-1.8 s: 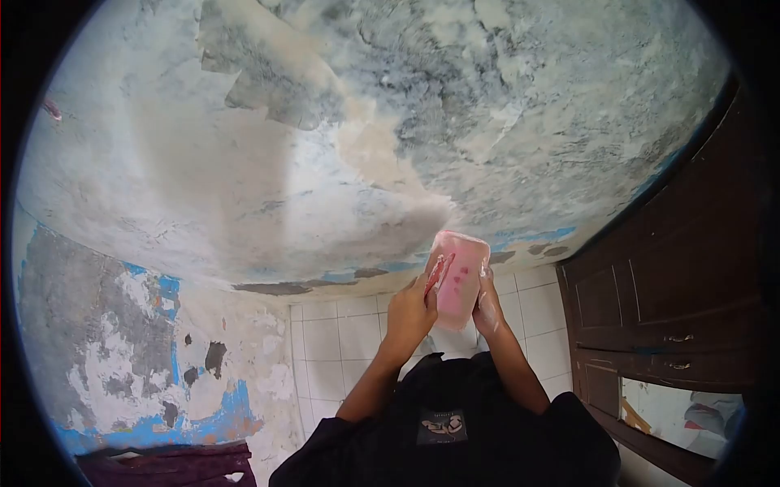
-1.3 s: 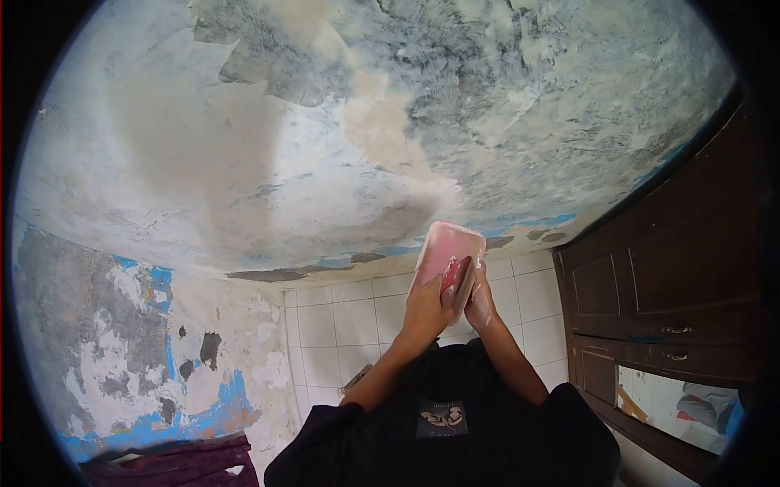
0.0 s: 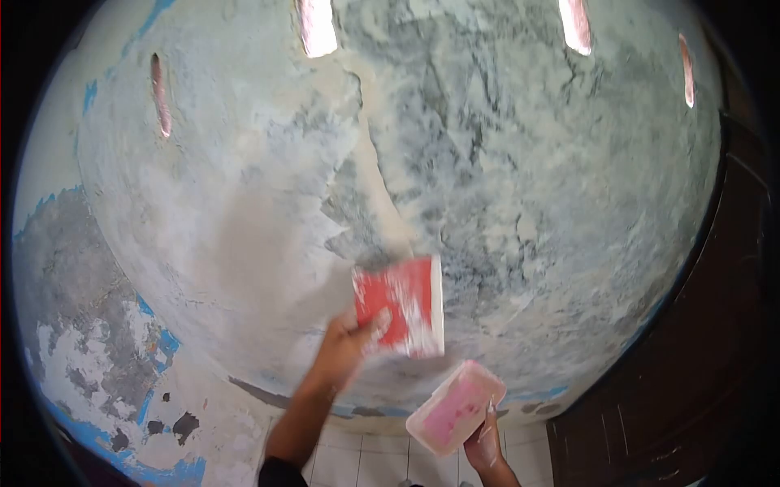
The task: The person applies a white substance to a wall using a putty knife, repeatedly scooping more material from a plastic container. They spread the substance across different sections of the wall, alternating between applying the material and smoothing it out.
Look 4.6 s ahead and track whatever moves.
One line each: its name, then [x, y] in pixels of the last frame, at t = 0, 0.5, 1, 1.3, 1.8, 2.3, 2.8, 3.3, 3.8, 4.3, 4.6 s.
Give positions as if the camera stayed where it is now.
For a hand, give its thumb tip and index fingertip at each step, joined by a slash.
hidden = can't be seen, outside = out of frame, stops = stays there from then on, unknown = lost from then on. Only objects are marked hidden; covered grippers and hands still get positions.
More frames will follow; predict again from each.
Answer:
red putty knife: [400, 306] outside outside [533, 51] [525, 105] [539, 92] [524, 76] outside outside outside outside
pink plastic container: [456, 408] [462, 409] [476, 411] [471, 414] [468, 413] [464, 415] [469, 413] [485, 416] [501, 418] [509, 425] [514, 427]
left hand: [385, 317]/[391, 302] [451, 8]/outside outside [502, 61]/[530, 58] [485, 124]/[526, 87] [502, 101]/[516, 93] [508, 107]/[533, 75] outside outside [529, 22]/outside outside
right hand: [488, 404]/[473, 394] [498, 423]/[481, 395] [508, 423]/[489, 402] [507, 426]/[484, 401] [503, 427]/[479, 403] [500, 430]/[472, 410] [501, 421]/[478, 405] [508, 419]/[502, 405] [525, 416]/[511, 409] [531, 433]/[521, 416] [537, 430]/[528, 417]

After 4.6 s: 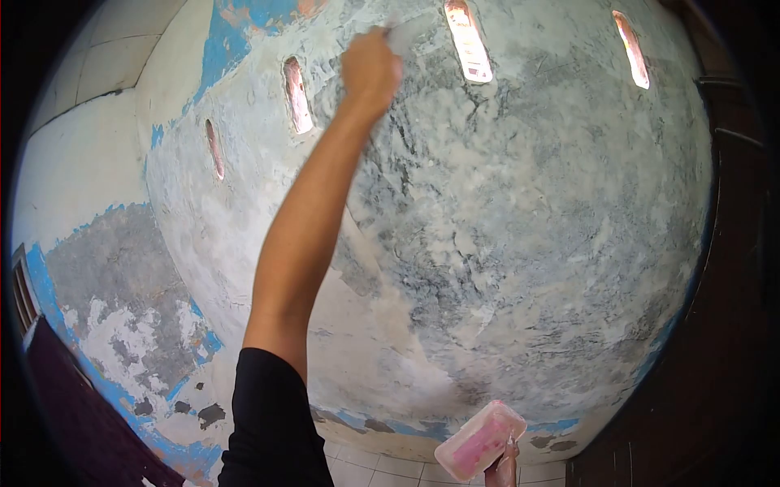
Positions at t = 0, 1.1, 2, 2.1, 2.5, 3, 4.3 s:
red putty knife: [396, 37] [390, 17] [453, 89] [462, 110] [396, 28] [438, 41] [445, 71]
pink plastic container: [480, 441] [495, 444] [502, 443] [502, 442] [507, 443] stops
left hand: [387, 49]/[387, 33] [381, 44]/[390, 21] [433, 103]/[457, 69] [444, 131]/[468, 98] [387, 41]/[391, 20] [426, 63]/[436, 35] [422, 81]/[443, 64]
right hand: [500, 446]/[500, 434] [520, 462]/[511, 438] [528, 453]/[516, 445] [527, 451]/[516, 443] [533, 455]/[526, 439] stops

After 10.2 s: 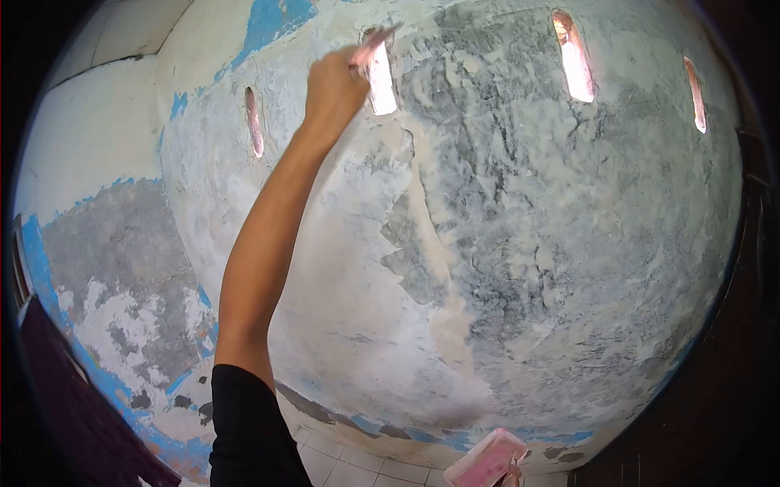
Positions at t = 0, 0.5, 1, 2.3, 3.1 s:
red putty knife: [370, 46] [420, 140] [386, 405] [388, 423] [391, 433]
pink plastic container: hidden [450, 458] [425, 445] [413, 435] [414, 444]
left hand: [357, 71]/[368, 57] [397, 155]/[410, 135] [378, 411]/[383, 411] [380, 430]/[386, 420] [384, 438]/[392, 431]

